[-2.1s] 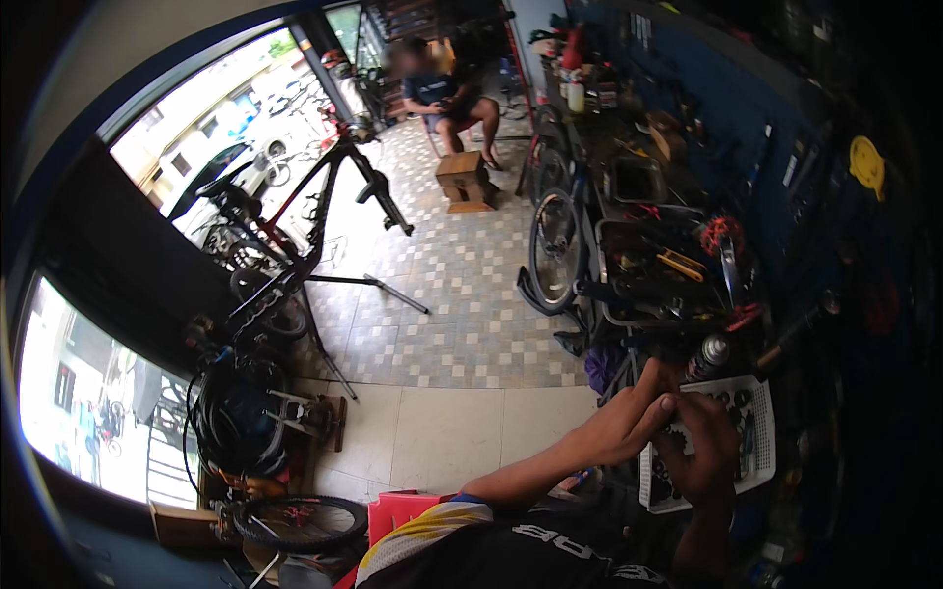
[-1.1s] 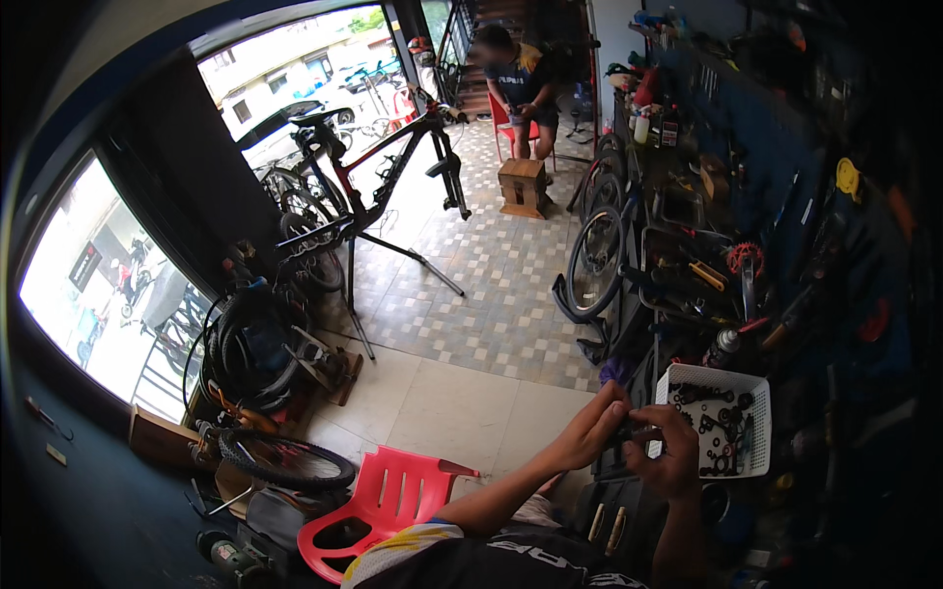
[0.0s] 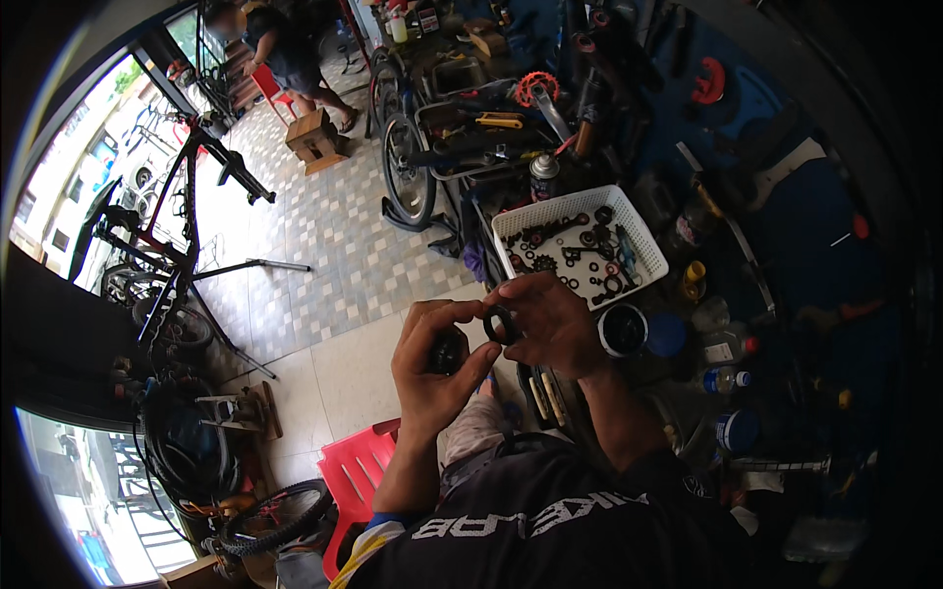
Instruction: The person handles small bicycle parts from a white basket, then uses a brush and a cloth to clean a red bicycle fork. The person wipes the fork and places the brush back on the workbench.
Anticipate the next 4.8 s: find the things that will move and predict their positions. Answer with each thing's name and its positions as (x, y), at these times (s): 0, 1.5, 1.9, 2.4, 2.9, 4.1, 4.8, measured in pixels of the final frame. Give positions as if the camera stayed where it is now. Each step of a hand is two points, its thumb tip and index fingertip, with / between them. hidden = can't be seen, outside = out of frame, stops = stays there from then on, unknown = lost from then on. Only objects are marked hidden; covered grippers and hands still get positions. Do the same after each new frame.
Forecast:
black bottom bracket bearing cup: (448, 350) (476, 329) (489, 331) (488, 333) (498, 330) (500, 341) (508, 338)
black ring-shaped bearing cover: (500, 324) (552, 296) (556, 295) (538, 317) (518, 329) (513, 341) (524, 337)
left hand: (495, 343)/(473, 308) (472, 336)/(472, 300) (483, 339)/(479, 305) (472, 330)/(488, 304) (472, 325)/(496, 302) (494, 339)/(494, 308) (487, 327)/(500, 316)
right hand: (509, 357)/(506, 293) (583, 292)/(549, 272) (591, 283)/(551, 276) (548, 342)/(550, 291) (525, 355)/(515, 311) (517, 365)/(505, 333) (512, 361)/(507, 320)

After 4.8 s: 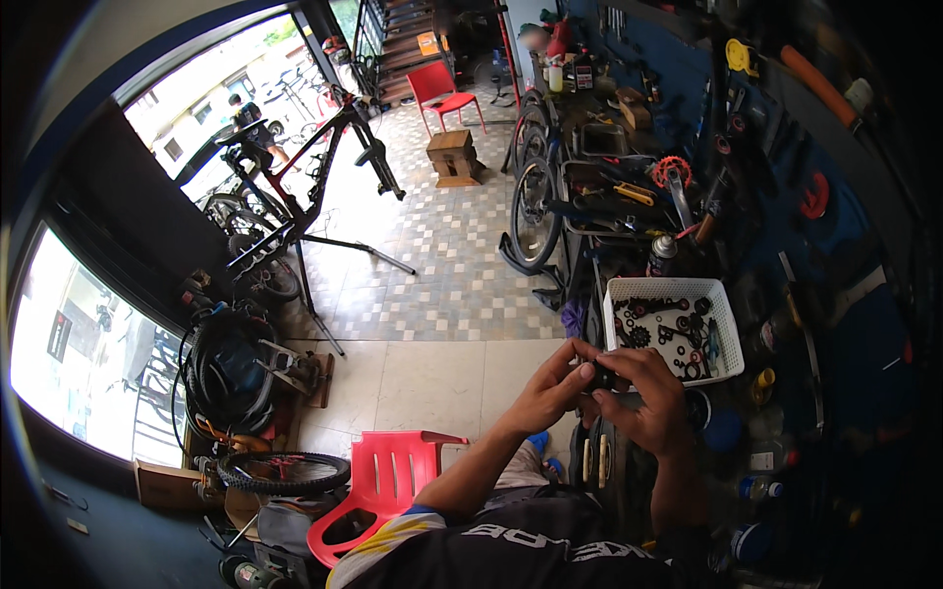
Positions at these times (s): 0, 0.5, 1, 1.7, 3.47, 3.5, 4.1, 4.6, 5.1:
black bottom bracket bearing cup: (601, 377) (574, 375) (573, 384) (572, 388) (579, 397) (579, 397) (584, 396) (573, 365) (574, 366)
black ring-shaped bearing cover: (614, 380) (584, 378) (587, 387) (583, 391) (587, 400) (587, 401) (590, 399) (587, 368) (620, 346)
left hand: (587, 363)/(598, 359) (544, 345)/(582, 355) (542, 349)/(570, 356) (551, 359)/(570, 359) (556, 361)/(580, 369) (556, 363)/(580, 371) (559, 363)/(581, 366) (545, 327)/(575, 335) (537, 322)/(581, 337)
right hand: (599, 396)/(608, 360) (582, 400)/(590, 360) (586, 414)/(598, 369) (576, 420)/(594, 377) (580, 420)/(596, 385) (580, 421)/(596, 386) (580, 421)/(596, 390) (587, 404)/(600, 373) (643, 356)/(634, 341)

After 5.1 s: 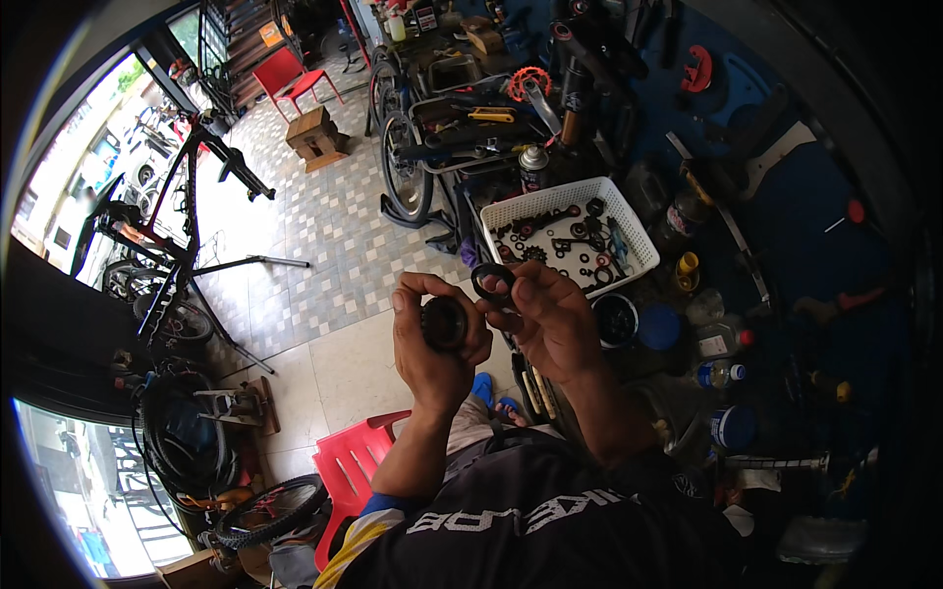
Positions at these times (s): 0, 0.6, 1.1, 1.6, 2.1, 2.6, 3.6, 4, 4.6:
black ring-shaped bearing cover: (494, 283) (494, 287) (510, 293) (517, 282) (474, 320) (460, 327) stops
left hand: (386, 289)/(441, 288) (394, 283)/(445, 284) (390, 280)/(442, 282) (394, 277)/(445, 282) (405, 287)/(444, 287) (402, 288)/(445, 293) (407, 298)/(445, 300) (402, 298)/(442, 297) (416, 292)/(456, 296)
right hand: (524, 286)/(508, 272) (509, 310)/(516, 297) (545, 290)/(494, 255) (553, 261)/(492, 257) (478, 355)/(476, 292) (468, 362)/(462, 305) (470, 365)/(461, 314) (466, 369)/(457, 314) (469, 367)/(469, 315)

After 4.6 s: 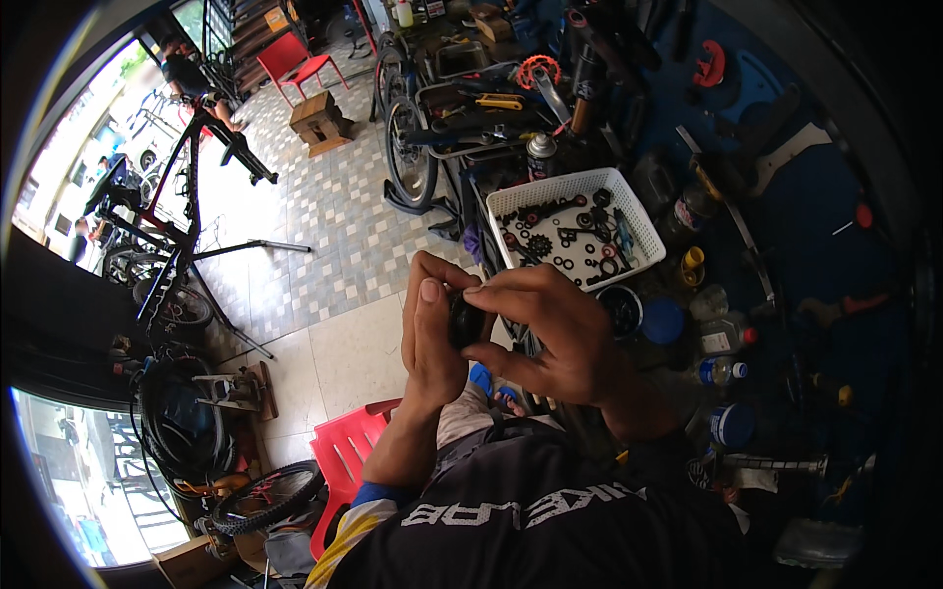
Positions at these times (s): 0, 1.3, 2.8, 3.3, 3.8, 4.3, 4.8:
left hand: (422, 276)/(463, 282) (424, 276)/(460, 287) (421, 281)/(462, 288) (425, 282)/(466, 290) (436, 280)/(474, 287) (440, 278)/(481, 288) (418, 262)/(474, 266)
right hand: (474, 355)/(477, 301) (480, 357)/(475, 299) (476, 356)/(478, 315) (477, 362)/(484, 312) (482, 355)/(484, 314) (478, 346)/(481, 301) (461, 352)/(475, 277)

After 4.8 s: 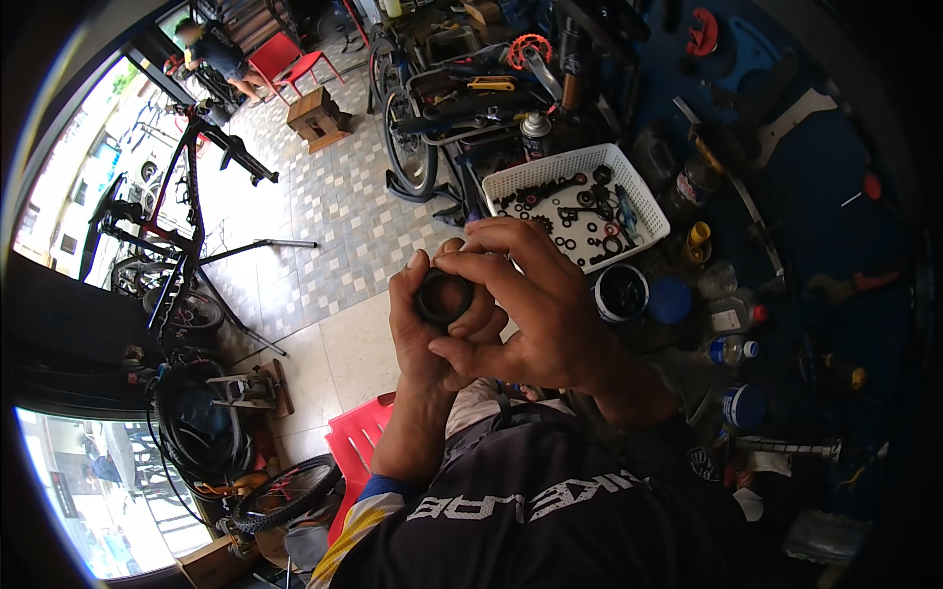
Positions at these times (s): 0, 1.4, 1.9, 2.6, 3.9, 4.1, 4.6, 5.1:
black bottom bracket bearing cup: (443, 296) (477, 313) (476, 313) (457, 307) (494, 272) (498, 270) (497, 286) (531, 313)
black ring-shaped bearing cover: (443, 296) (477, 313) (475, 313) (459, 308) (494, 272) (498, 271) hidden hidden
left hand: (405, 251)/(461, 252) (457, 268)/(486, 289) (453, 268)/(485, 291) (423, 308)/(492, 252) (474, 273)/(491, 276) (476, 268)/(486, 269) (487, 293)/(485, 286) (513, 324)/(515, 311)
right hand: (452, 341)/(458, 264) (477, 286)/(444, 279) (478, 291)/(448, 278) (472, 322)/(458, 281) (500, 299)/(495, 243) (498, 301)/(494, 248) (504, 312)/(500, 269) (518, 344)/(525, 284)

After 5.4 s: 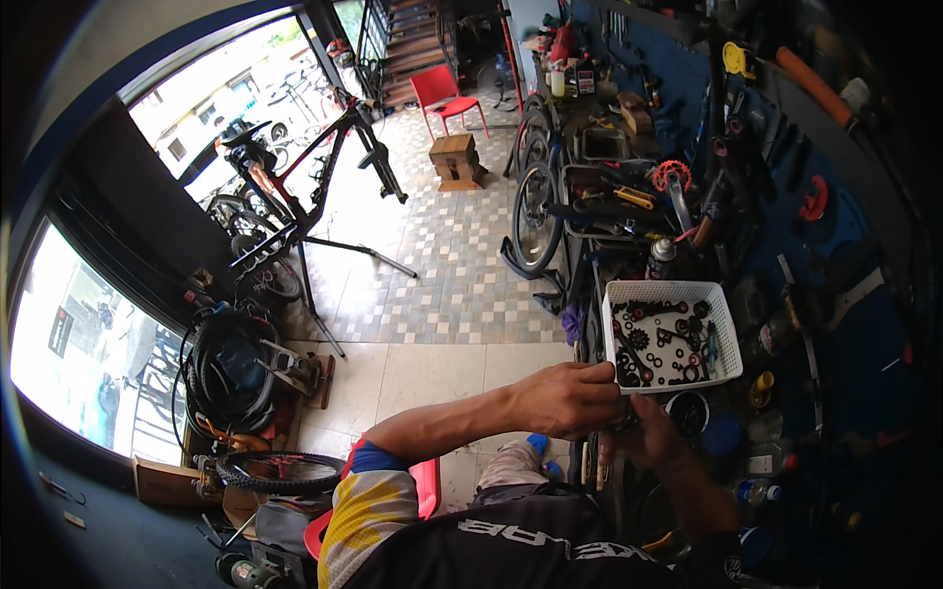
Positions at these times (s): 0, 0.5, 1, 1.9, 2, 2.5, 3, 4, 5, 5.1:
black bottom bracket bearing cup: (625, 414) (624, 402) (653, 414) (664, 406) (664, 407) (693, 306) (711, 282) stops
black toothed jockey wheel: (638, 339) (638, 339) (638, 339) (638, 339) (638, 339) (638, 339) (640, 335) (640, 312) (651, 317) (651, 317)
blue grease syringe: (712, 345) (712, 345) (712, 345) (712, 345) (712, 345) hidden hidden (736, 317) (706, 323) (705, 322)
left hand: (600, 422)/(617, 410) (603, 396)/(605, 395) (589, 426)/(602, 419) (598, 423)/(606, 418) (594, 424)/(609, 421) (595, 400)/(602, 384) (637, 349)/(640, 341) (639, 308)/(641, 303) (640, 326)/(659, 304) (640, 325)/(659, 303)
right hand: (641, 392)/(605, 412) (610, 405)/(606, 399) (604, 399)/(589, 436) (617, 403)/(593, 426) (617, 400)/(592, 429) (669, 322)/(685, 310) (694, 325)/(705, 325) (739, 312)/(741, 310) (770, 310)/(718, 321) (769, 309)/(717, 321)

